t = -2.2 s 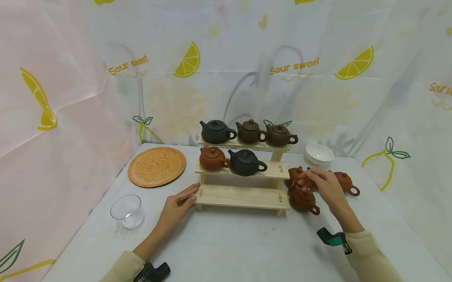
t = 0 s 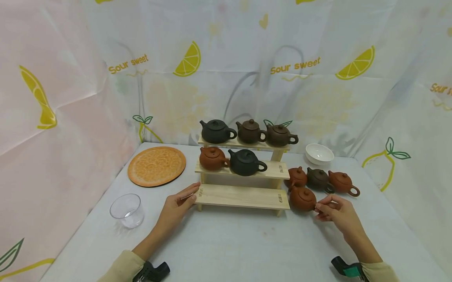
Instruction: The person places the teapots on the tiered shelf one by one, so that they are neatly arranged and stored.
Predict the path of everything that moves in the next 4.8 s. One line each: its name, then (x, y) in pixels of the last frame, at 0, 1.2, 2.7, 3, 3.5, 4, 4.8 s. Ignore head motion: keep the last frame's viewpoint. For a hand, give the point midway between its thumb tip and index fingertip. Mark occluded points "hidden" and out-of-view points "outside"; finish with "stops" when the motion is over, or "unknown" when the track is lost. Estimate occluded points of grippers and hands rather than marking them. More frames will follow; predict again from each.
reddish-brown clay teapot: (302, 199) (306, 182) (279, 165) stops
right hand: (313, 206) (318, 187) (292, 167) (287, 166) (287, 166) (302, 163) (318, 168)

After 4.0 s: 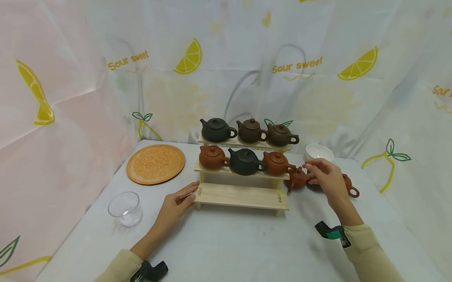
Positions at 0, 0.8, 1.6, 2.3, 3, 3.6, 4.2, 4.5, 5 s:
right hand: (302, 164) (319, 169) (337, 175) (351, 179) (351, 190) stops

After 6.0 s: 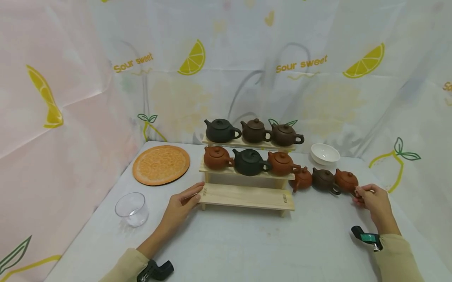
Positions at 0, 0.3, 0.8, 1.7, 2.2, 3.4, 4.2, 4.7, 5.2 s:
round reddish-brown clay teapot: (346, 182) (346, 181) (350, 179) (341, 162) (330, 158) (281, 170) (250, 181) (236, 187) (228, 187)
right hand: (355, 189) (355, 190) (360, 187) (354, 171) (348, 169) (301, 177) (269, 185) (251, 190) (242, 191)

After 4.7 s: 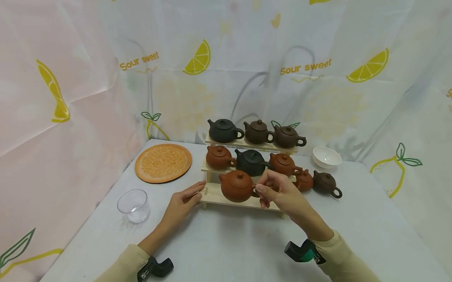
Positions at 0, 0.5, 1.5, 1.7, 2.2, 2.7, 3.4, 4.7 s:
round reddish-brown clay teapot: (237, 186) (229, 186) (216, 190) stops
right hand: (253, 190) (243, 190) (228, 194) (226, 193) (225, 193) (226, 193) (227, 199) (303, 189)

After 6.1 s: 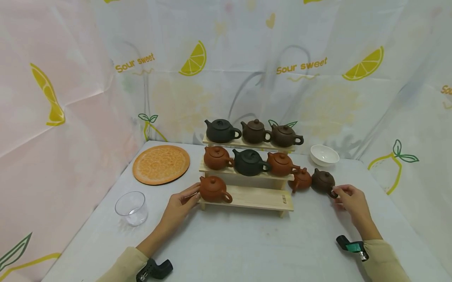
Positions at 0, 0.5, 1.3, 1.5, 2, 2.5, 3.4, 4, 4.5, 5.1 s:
round dark brown clay teapot: (323, 182) (325, 182) (326, 183) (326, 183) (328, 180) (330, 175) (329, 168) (324, 163) (313, 163) (292, 172)
right hand: (331, 189) (330, 191) (333, 192) (334, 192) (336, 190) (339, 185) (343, 177) (341, 174) (331, 174) (311, 180)

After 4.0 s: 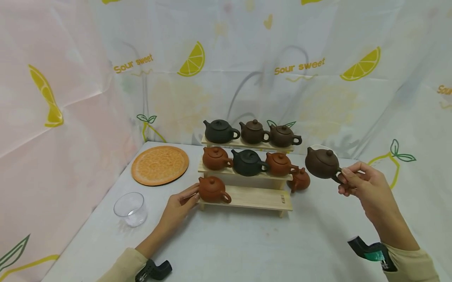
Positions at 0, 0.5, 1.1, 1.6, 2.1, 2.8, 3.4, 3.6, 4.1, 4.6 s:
round dark brown clay teapot: (322, 163) (311, 163) (290, 172) (274, 180) (265, 186) (258, 190) (254, 190) (253, 190) (251, 190) (247, 191)
right hand: (339, 173) (329, 173) (309, 179) (292, 186) (282, 193) (274, 196) (269, 196) (267, 196) (265, 197) (261, 197)

